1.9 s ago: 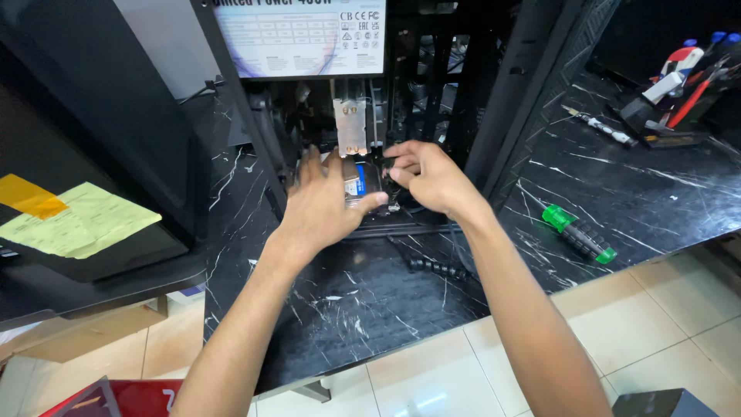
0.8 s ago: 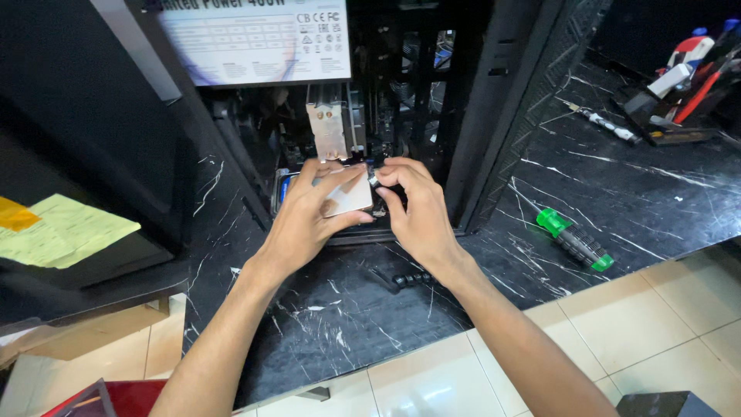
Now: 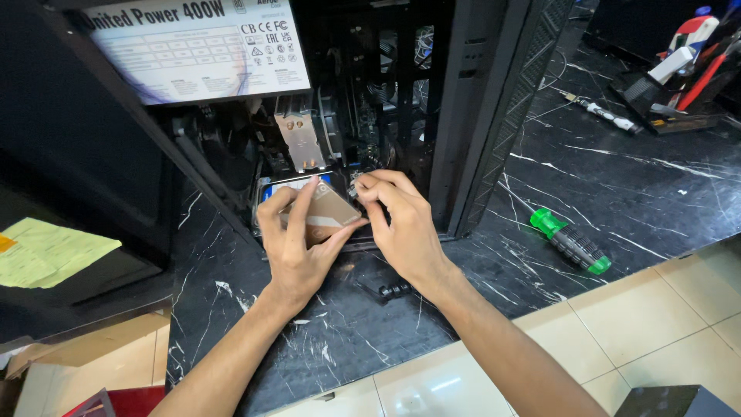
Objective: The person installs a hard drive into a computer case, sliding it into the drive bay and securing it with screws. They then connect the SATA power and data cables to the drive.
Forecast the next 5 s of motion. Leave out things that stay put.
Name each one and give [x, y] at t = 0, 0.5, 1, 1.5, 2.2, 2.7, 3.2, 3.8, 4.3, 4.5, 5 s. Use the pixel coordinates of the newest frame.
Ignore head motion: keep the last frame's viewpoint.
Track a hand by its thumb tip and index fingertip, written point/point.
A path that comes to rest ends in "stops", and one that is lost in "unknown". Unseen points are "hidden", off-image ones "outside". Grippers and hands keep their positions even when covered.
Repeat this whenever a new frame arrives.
left hand: [356, 217]/[312, 181] [359, 223]/[317, 192] [363, 223]/[323, 188] [363, 221]/[328, 187] [363, 221]/[327, 188] [360, 219]/[328, 190] [356, 223]/[318, 179] [353, 228]/[327, 184] stops
right hand: [363, 196]/[360, 199] [365, 196]/[358, 194] [368, 195]/[362, 190] [366, 198]/[356, 194] [367, 201]/[356, 199] [365, 201]/[353, 198] [355, 202]/[346, 185] [359, 193]/[346, 174] [348, 199]/[344, 186] stops

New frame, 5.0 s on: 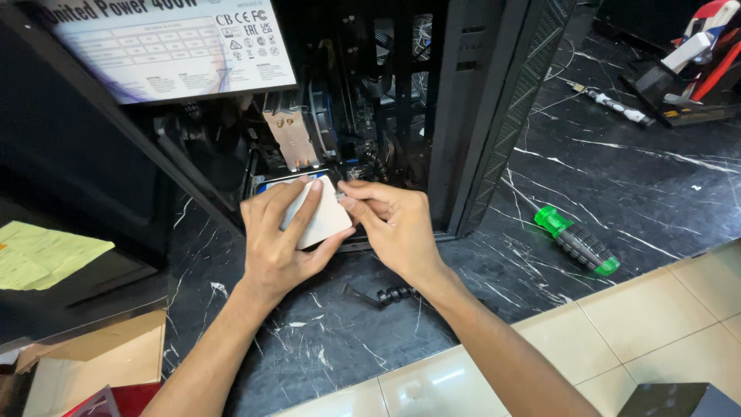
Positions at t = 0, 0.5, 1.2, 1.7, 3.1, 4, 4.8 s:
silver 2.5-inch SSD: [321, 214] [317, 208] [321, 211] [322, 210] [318, 193] [315, 192] [308, 189]
black SATA cable with small connector: [342, 195] [341, 192] [343, 192] [344, 189] [351, 189] [357, 178] [363, 171]
left hand: [348, 225]/[321, 187] [346, 224]/[309, 178] [350, 227]/[323, 185] [352, 222]/[324, 185] [330, 208]/[337, 179] [320, 206]/[332, 186] [380, 313]/[384, 293]
right hand: [343, 195]/[337, 182] [344, 193]/[340, 181] [346, 194]/[341, 184] [348, 196]/[339, 184] [383, 198]/[359, 155] [373, 177]/[362, 181] [447, 305]/[441, 276]

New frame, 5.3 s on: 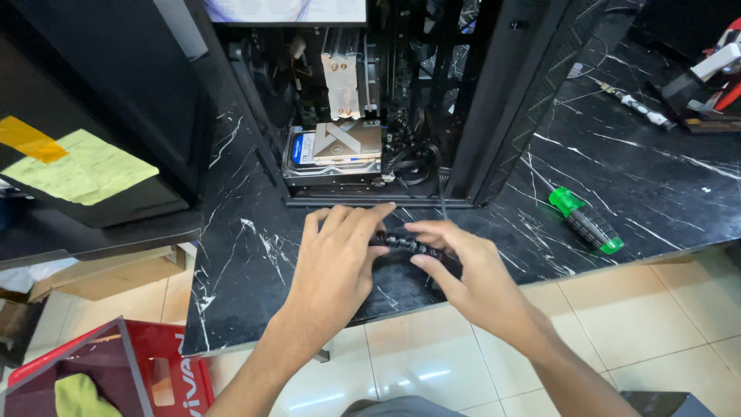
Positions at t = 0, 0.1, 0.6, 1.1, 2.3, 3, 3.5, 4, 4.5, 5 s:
black spiral-wrapped SATA power cable: [402, 243] [402, 244] [437, 230] [420, 209] [401, 168] [396, 171] [393, 169] [398, 182] [416, 211] [393, 164]
left hand: [379, 248]/[389, 210] [381, 250]/[390, 209] [392, 201]/[396, 148] [382, 164]/[396, 136] [379, 168]/[378, 148] [390, 193]/[365, 159] [385, 195]/[361, 159] stops
right hand: [413, 261]/[408, 224] [407, 258]/[401, 225] [441, 239]/[429, 229] [423, 209]/[417, 212] [407, 155]/[401, 164] [393, 156]/[388, 167] [397, 157]/[387, 163] [396, 170]/[378, 177] [407, 155]/[385, 171] [395, 140]/[393, 175]

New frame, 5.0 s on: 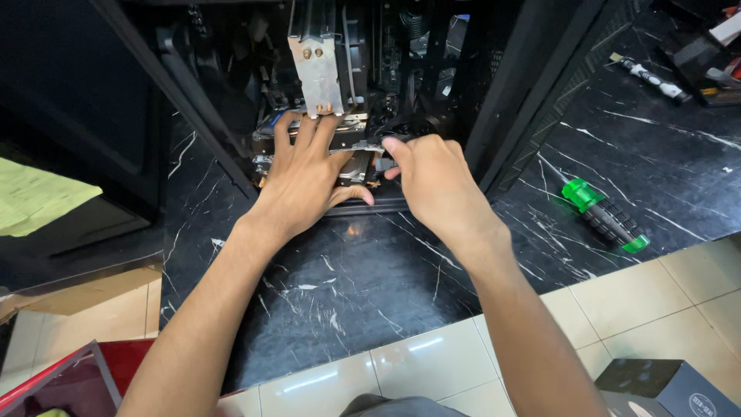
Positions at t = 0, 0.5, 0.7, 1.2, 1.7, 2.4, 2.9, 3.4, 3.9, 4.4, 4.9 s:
black spiral-wrapped SATA power cable: [388, 166] [389, 168] [423, 220] [419, 208] [439, 204] [390, 166] [388, 159] [388, 163] [385, 166] stops
right hand: [388, 137]/[388, 178] [387, 149]/[391, 163] [388, 155]/[389, 164] [394, 162]/[385, 170] [394, 156]/[392, 163] [393, 160]/[399, 171] [391, 168]/[387, 157] [395, 163]/[387, 157] [393, 160]/[383, 158] [390, 165]/[383, 164] [388, 162]/[381, 167]

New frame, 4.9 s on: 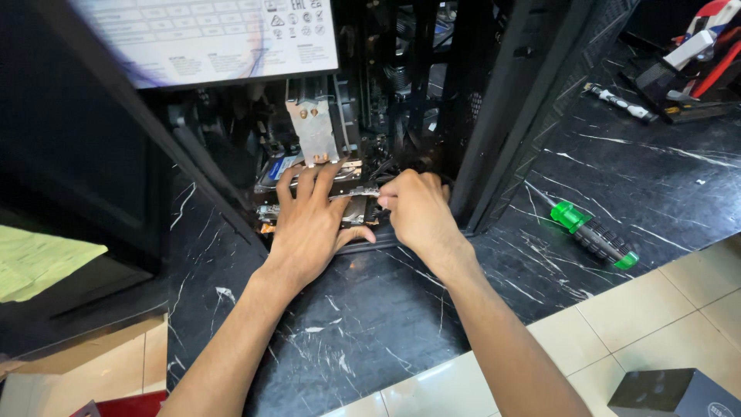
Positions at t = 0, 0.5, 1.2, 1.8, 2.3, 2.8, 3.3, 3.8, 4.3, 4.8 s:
right hand: [382, 202]/[376, 207] [382, 206]/[377, 211] [383, 209]/[383, 213] [404, 220]/[392, 214] [412, 217]/[383, 207] [390, 215]/[385, 215] [407, 223]/[381, 197] [402, 216]/[378, 197] [399, 214]/[372, 205] [409, 222]/[370, 209]

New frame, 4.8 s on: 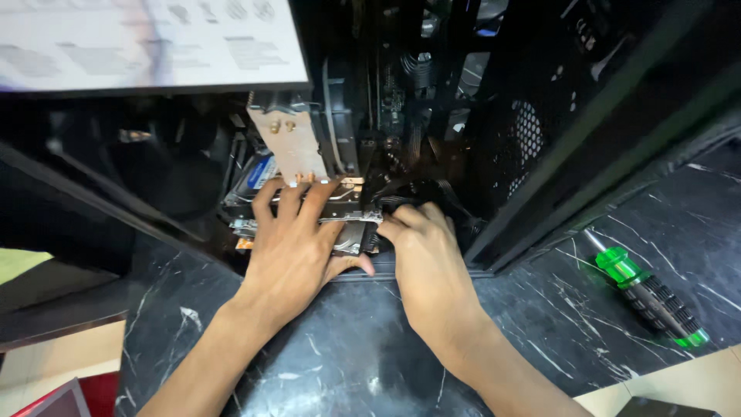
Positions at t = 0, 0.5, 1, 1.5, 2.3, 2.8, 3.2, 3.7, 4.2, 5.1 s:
silver 2.5-inch SSD: hidden hidden [318, 182] [331, 185] [333, 198] [337, 191] [339, 200] [334, 197] [333, 196] [324, 201]
stacked hard drives with blue label: [298, 198] [295, 207] [288, 209] [314, 208] [317, 227] [317, 221] [309, 227] [306, 226] [305, 224] [300, 228]
black spiral-wrapped SATA power cable: [375, 237] [382, 244] [388, 250] [385, 237] [391, 222] [388, 232] [432, 245] [411, 250] [398, 274] [405, 225]
left hand: [381, 269]/[343, 209] [359, 257]/[321, 230] [323, 255]/[318, 186] [345, 281]/[317, 172] [346, 306]/[316, 155] [343, 284]/[318, 187] [363, 296]/[333, 185] [370, 279]/[330, 169] [365, 272]/[328, 169] [363, 276]/[318, 169]
right hand: [415, 254]/[368, 233] [392, 265]/[388, 234] [381, 280]/[397, 197] [396, 253]/[398, 172] [391, 241]/[393, 170] [423, 278]/[395, 232] [446, 290]/[445, 278] [424, 247]/[413, 228] [407, 315]/[401, 299] [397, 245]/[404, 224]

